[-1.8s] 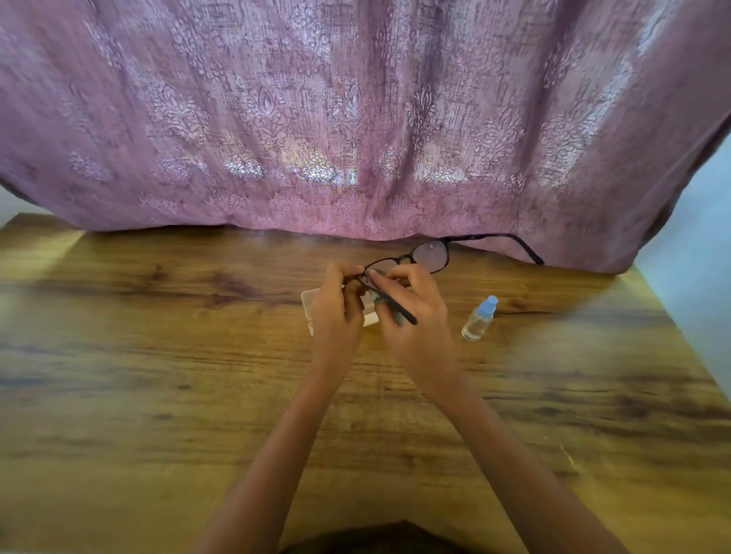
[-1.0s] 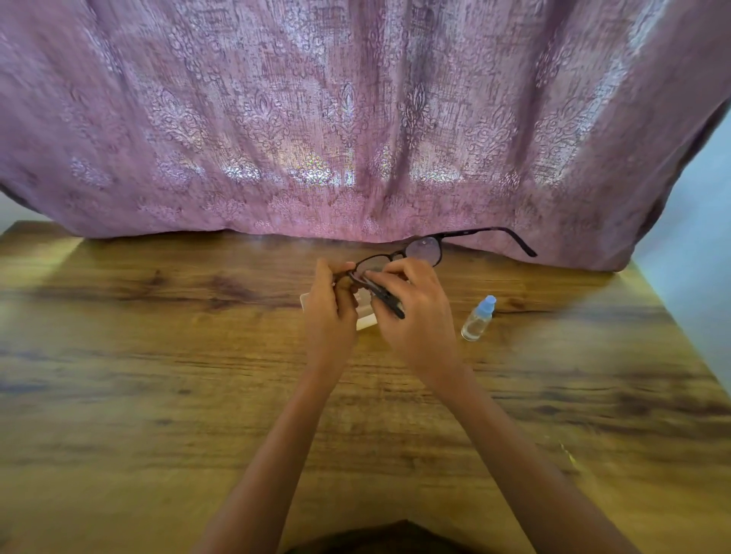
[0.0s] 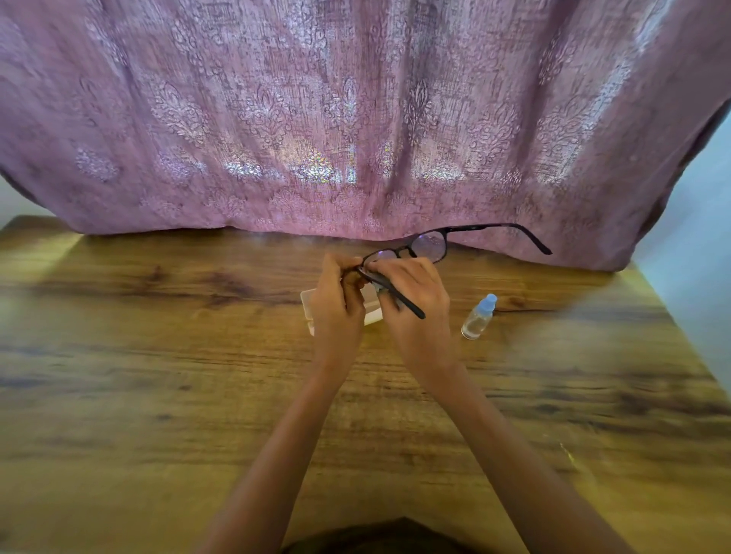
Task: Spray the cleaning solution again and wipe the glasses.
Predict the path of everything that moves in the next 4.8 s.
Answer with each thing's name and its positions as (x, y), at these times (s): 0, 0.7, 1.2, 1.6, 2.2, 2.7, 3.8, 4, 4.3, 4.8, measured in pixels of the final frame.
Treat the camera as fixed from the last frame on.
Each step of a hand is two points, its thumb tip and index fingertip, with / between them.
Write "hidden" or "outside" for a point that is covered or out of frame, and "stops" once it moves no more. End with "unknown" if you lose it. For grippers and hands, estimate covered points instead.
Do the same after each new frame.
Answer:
black-framed glasses: (404, 250) (402, 250) (401, 252) (408, 254) (395, 253) (402, 253) (393, 261) (397, 263) (393, 274) (391, 284)
gray-green cleaning cloth: (385, 273) (389, 273) (387, 278) (381, 278) (387, 288) (388, 278) (431, 275) (417, 283) (419, 287) (414, 291)
left hand: (349, 275)/(361, 264) (345, 276)/(358, 264) (345, 273)/(358, 262) (351, 276)/(364, 266) (342, 270)/(356, 260) (343, 276)/(358, 266) (335, 280)/(352, 273) (343, 288)/(360, 275) (326, 264)/(338, 261) (389, 278)/(398, 292)
right hand: (379, 277)/(375, 264) (389, 276)/(388, 259) (389, 279)/(389, 263) (381, 274)/(377, 258) (381, 281)/(379, 266) (384, 272)/(384, 263) (434, 260)/(438, 253) (429, 262)/(436, 253) (424, 268)/(429, 258) (418, 268)/(428, 266)

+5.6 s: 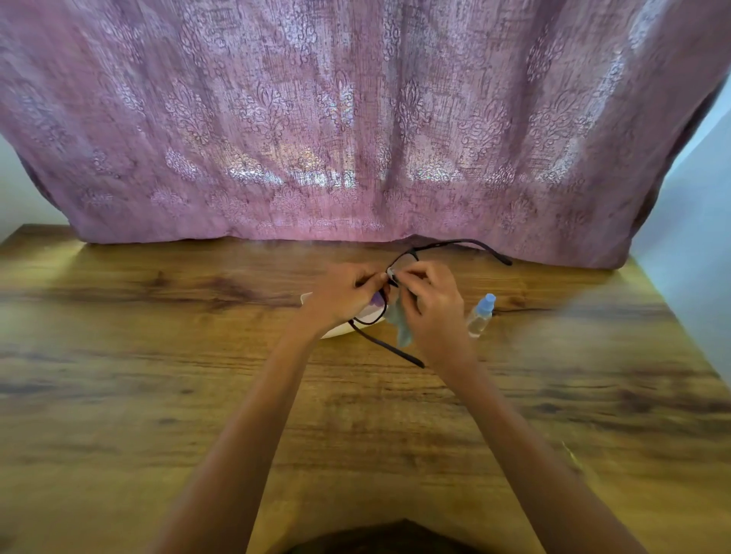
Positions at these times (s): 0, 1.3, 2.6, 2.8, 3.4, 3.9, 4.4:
gray-green cleaning cloth: (400, 311) (410, 279) (400, 297) (405, 284) (400, 304) stops
right hand: (407, 285)/(401, 271) (421, 276)/(412, 256) (407, 284)/(395, 269) (413, 274)/(405, 257) (408, 294)/(401, 282) (411, 293)/(397, 280) (409, 294)/(394, 282)

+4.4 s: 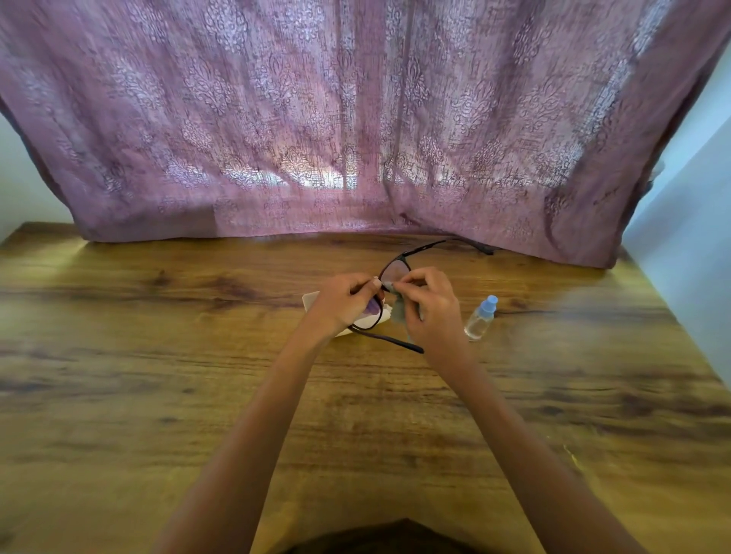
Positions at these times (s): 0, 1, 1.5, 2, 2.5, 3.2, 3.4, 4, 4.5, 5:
black-framed glasses: (383, 288) (382, 291) (381, 293) (379, 294) (367, 289) (374, 314) (376, 305) (375, 296) (377, 289) (365, 282)
gray-green cleaning cloth: (399, 306) (409, 299) (412, 300) (410, 302) (389, 348) (410, 323) (411, 316) (391, 293) (402, 292) (404, 293)
left hand: (375, 280)/(380, 298) (377, 285)/(384, 302) (376, 286)/(384, 304) (370, 289)/(379, 306) (360, 279)/(373, 296) (378, 292)/(385, 285) (381, 295)/(386, 283) (380, 283)/(386, 280) (384, 275)/(386, 275) (376, 269)/(385, 258)
right hand: (411, 295)/(396, 283) (418, 285)/(408, 276) (423, 294)/(411, 278) (419, 294)/(409, 279) (385, 328)/(379, 309) (412, 294)/(398, 292) (414, 289)/(403, 281) (399, 288)/(393, 266) (406, 278)/(402, 264) (409, 268)/(406, 261)

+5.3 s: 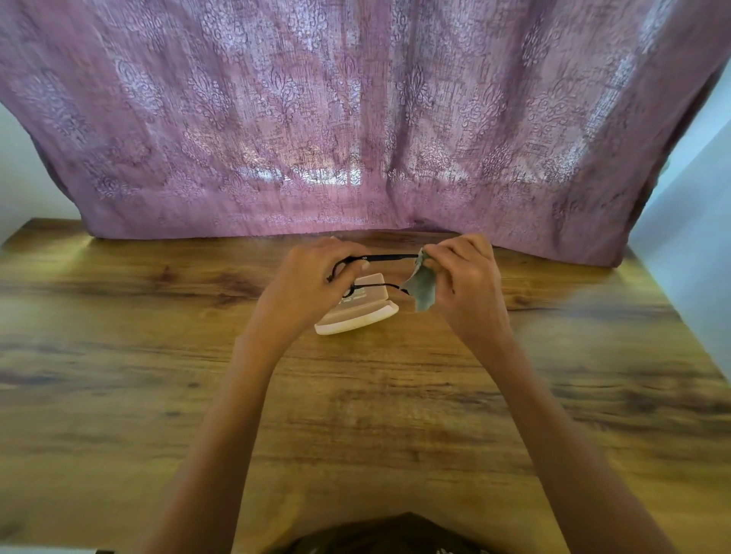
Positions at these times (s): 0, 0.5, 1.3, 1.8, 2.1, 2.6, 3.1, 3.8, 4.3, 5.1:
black-framed glasses: (356, 272) (350, 268) (359, 267) (387, 257) (394, 259) (375, 258) (381, 250) (374, 245) (352, 237) (364, 208)
gray-green cleaning cloth: (420, 283) (432, 279) (369, 296) (413, 266) (416, 265) (397, 288) (382, 291) (385, 310) (379, 331) (428, 319)
left hand: (364, 261)/(369, 249) (356, 254)/(361, 245) (375, 227)/(376, 232) (358, 297)/(376, 293) (369, 312)/(383, 305) (387, 258)/(391, 261) (396, 246)/(397, 254) (390, 231)/(392, 245) (361, 205)/(365, 219) (343, 227)/(352, 229)
right hand: (444, 259)/(433, 246) (450, 258)/(449, 248) (376, 274)/(373, 265) (424, 248)/(416, 249) (426, 245)/(421, 248) (417, 269)/(411, 269) (409, 264)/(402, 259) (387, 277)/(380, 283) (378, 310)/(374, 307) (426, 305)/(421, 297)

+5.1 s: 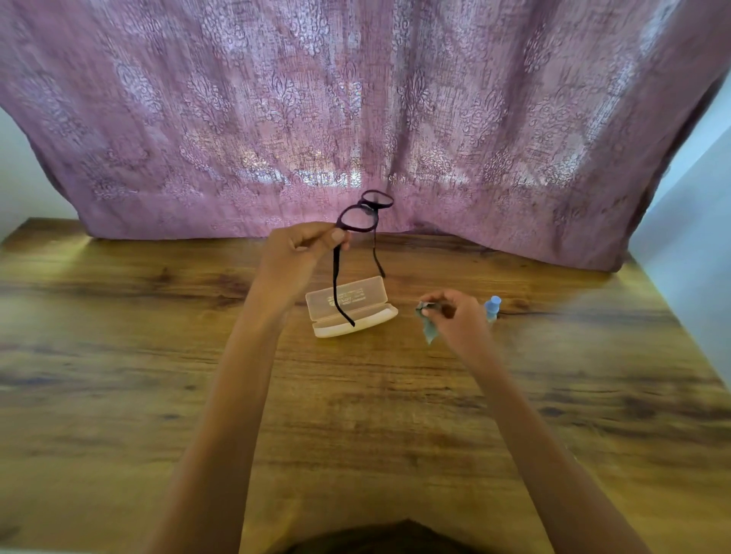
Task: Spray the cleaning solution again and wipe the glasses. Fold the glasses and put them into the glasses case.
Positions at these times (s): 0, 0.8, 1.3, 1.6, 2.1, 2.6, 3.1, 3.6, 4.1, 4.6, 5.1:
black-framed glasses: (364, 211) (404, 264) (410, 287) (396, 283) (393, 293) (380, 298) (379, 298) (378, 295) (371, 302) (386, 296) (371, 312)
left hand: (343, 231)/(352, 232) (355, 282)/(364, 274) (359, 286)/(369, 274) (354, 267)/(334, 242) (347, 277)/(340, 264) (338, 280)/(337, 270) (334, 287)/(342, 276) (327, 296)/(345, 284) (328, 295)/(336, 299) (310, 299)/(306, 298) (317, 299)/(315, 300)
right hand: (426, 308)/(421, 300) (444, 244)/(425, 256) (441, 271)/(441, 262) (436, 277)/(440, 263) (426, 286)/(425, 279) (418, 292)/(415, 288) (417, 293)/(416, 285) (418, 293)/(414, 274) (410, 300)/(406, 286) (425, 297)/(424, 290) (406, 310)/(405, 307)

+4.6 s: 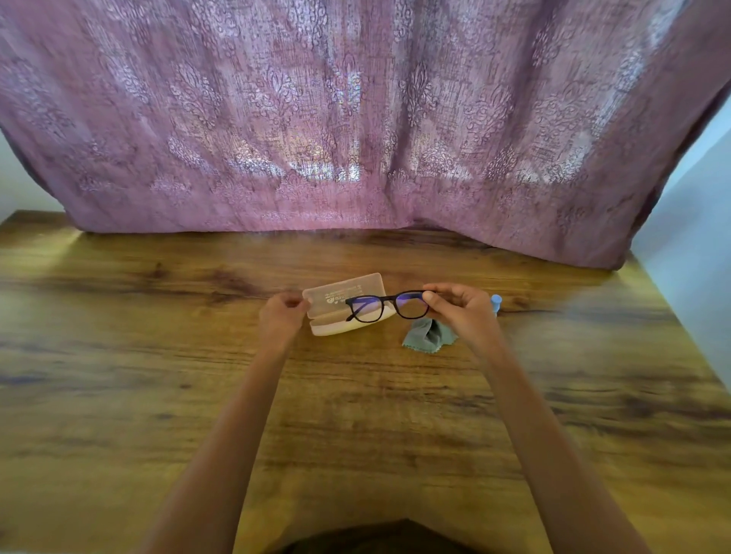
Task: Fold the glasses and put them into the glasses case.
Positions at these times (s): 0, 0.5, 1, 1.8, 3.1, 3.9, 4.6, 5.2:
black-framed glasses: (388, 303) (372, 317) (355, 328) (355, 337) stops
gray-green cleaning cloth: (428, 336) (428, 336) (428, 336) (428, 336) (418, 332) (446, 335) hidden (436, 332)
translucent glasses case: (348, 305) (358, 314) (358, 322) stops
left hand: (307, 296)/(303, 295) (315, 296)/(313, 297) (317, 299)/(316, 301) (315, 300)/(313, 300) (383, 302)/(380, 287) (403, 288)/(416, 296) (411, 274)/(422, 270) (386, 269)/(400, 273)
right hand: (425, 295)/(423, 288) (405, 308)/(404, 304) (388, 322)/(398, 322) (386, 329)/(393, 330) (427, 312)/(434, 316) (431, 299)/(423, 286) (422, 308)/(403, 293) (415, 284)/(407, 280)

